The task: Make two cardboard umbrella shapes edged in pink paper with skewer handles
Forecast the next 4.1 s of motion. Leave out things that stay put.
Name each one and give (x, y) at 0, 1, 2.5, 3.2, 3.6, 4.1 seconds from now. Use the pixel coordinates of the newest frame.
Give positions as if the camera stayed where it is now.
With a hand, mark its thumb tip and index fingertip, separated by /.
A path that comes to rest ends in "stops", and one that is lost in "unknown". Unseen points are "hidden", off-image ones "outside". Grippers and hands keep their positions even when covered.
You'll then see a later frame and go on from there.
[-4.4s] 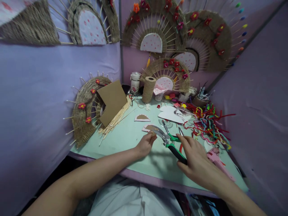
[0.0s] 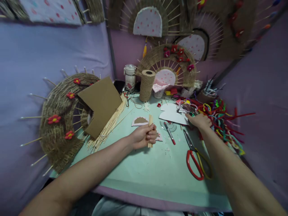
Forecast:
bunch of short wooden skewers: (150, 130) (139, 125) (154, 125) (159, 124) stops
single short wooden skewer: hidden hidden (163, 125) (170, 124) (158, 142) (144, 131)
pink-edged cardboard semicircle: (158, 137) (150, 133) (152, 152) stops
left hand: (155, 124)/(154, 129) (144, 117)/(146, 118) (162, 121)/(161, 120) (160, 118)/(158, 116) (164, 138)/(158, 141) (148, 130)/(146, 133)

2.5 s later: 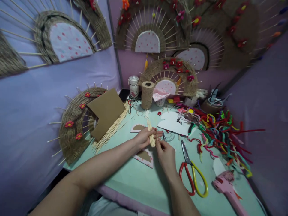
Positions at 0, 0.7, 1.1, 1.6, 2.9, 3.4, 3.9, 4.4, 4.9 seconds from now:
bunch of short wooden skewers: (151, 133) (157, 132) stops
single short wooden skewer: (157, 134) (164, 134) (150, 150) (139, 138) (135, 145) (132, 155) (142, 168) (146, 172) (146, 170)
pink hot glue gun: (227, 188) (227, 188) (227, 188) (227, 188) (238, 196) (182, 186) (166, 176) stops
left hand: (157, 130)/(156, 129) (156, 127)/(154, 125) (154, 147)/(150, 149) (142, 138)/(141, 140) (138, 146)/(137, 147) (135, 150)/(133, 155) (138, 170)/(142, 171) (139, 172)/(142, 177) (140, 172)/(142, 175)
right hand: (157, 141)/(157, 148) (164, 144)/(164, 152) (150, 156)/(150, 166) (160, 137)/(163, 144) (236, 199)/(241, 194) (182, 195)/(175, 188) (158, 178)/(157, 174) (157, 175)/(158, 171) (158, 177)/(158, 171)

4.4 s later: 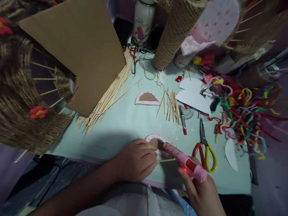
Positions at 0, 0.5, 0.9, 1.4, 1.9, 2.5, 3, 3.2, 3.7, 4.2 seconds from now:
single short wooden skewer: (163, 161) (163, 159) (162, 159) (163, 158) (163, 158) (162, 158) (162, 159) (162, 158) (153, 144) (161, 129)
left hand: (155, 163)/(157, 164) (155, 162)/(157, 163) (155, 162)/(157, 162) (155, 162)/(156, 162) (155, 161)/(156, 163) (155, 161)/(155, 161) (155, 161)/(155, 162) (154, 161)/(156, 162) (151, 152)/(155, 154) (167, 123)/(164, 123)
right hand: (178, 165)/(174, 156) (177, 166)/(173, 155) (178, 164)/(173, 151) (178, 162)/(173, 149) (179, 161)/(173, 146) (178, 165)/(175, 156) (177, 166)/(174, 157) (177, 167)/(175, 159) (177, 163)/(173, 146) (180, 167)/(175, 152)

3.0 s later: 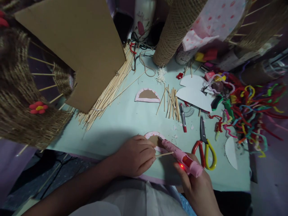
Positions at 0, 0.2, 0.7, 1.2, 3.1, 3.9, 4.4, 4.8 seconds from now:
single short wooden skewer: (161, 155) (161, 155) (153, 141) (161, 126) (164, 129) (167, 125) stops
pink hot glue gun: (184, 158) (184, 159) (184, 157) (185, 159) (211, 171) (236, 161) (238, 167) (238, 167)
left hand: (154, 158)/(154, 159) (153, 158)/(154, 158) (150, 148)/(154, 151) (166, 120)/(163, 120) (164, 122)/(166, 123) (168, 121)/(167, 122) (169, 122)/(166, 123) (169, 130)/(163, 123)
right hand: (175, 162)/(173, 154) (176, 164)/(174, 156) (176, 160)/(172, 143) (179, 164)/(174, 149) (203, 171)/(199, 155) (235, 162)/(243, 157) (173, 115)/(170, 114) (167, 115)/(167, 114)

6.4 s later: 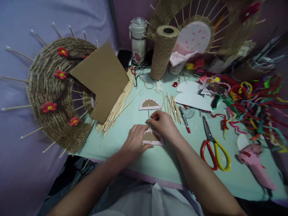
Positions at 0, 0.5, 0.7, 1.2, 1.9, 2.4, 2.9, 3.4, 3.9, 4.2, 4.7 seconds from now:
left hand: (152, 144)/(150, 129) (152, 145)/(150, 132) (152, 146)/(151, 132) (152, 137)/(154, 121) (151, 112)/(147, 117) (151, 114)/(148, 119) (150, 114)/(148, 120) (150, 114)/(148, 120) (150, 114)/(148, 120) (150, 114)/(148, 120) (149, 112)/(145, 120)
right hand: (149, 120)/(151, 120) (149, 120)/(152, 121) (150, 119)/(152, 119) (157, 133)/(156, 125) (155, 144)/(153, 137) (153, 143)/(152, 134) (153, 143)/(151, 134) (153, 143)/(151, 134) (154, 142)/(151, 134) (154, 142)/(152, 134) (154, 142)/(158, 132)

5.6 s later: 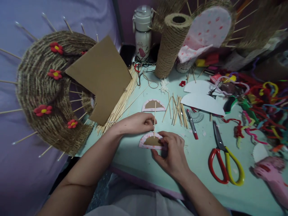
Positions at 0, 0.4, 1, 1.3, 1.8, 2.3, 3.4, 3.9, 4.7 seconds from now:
right hand: (155, 148)/(160, 142) (156, 149)/(158, 144) (154, 153)/(153, 148) (155, 152)/(154, 148) (154, 153)/(153, 148) (154, 152)/(154, 148) (157, 156)/(157, 152) (154, 155)/(155, 149) (154, 155)/(155, 150)

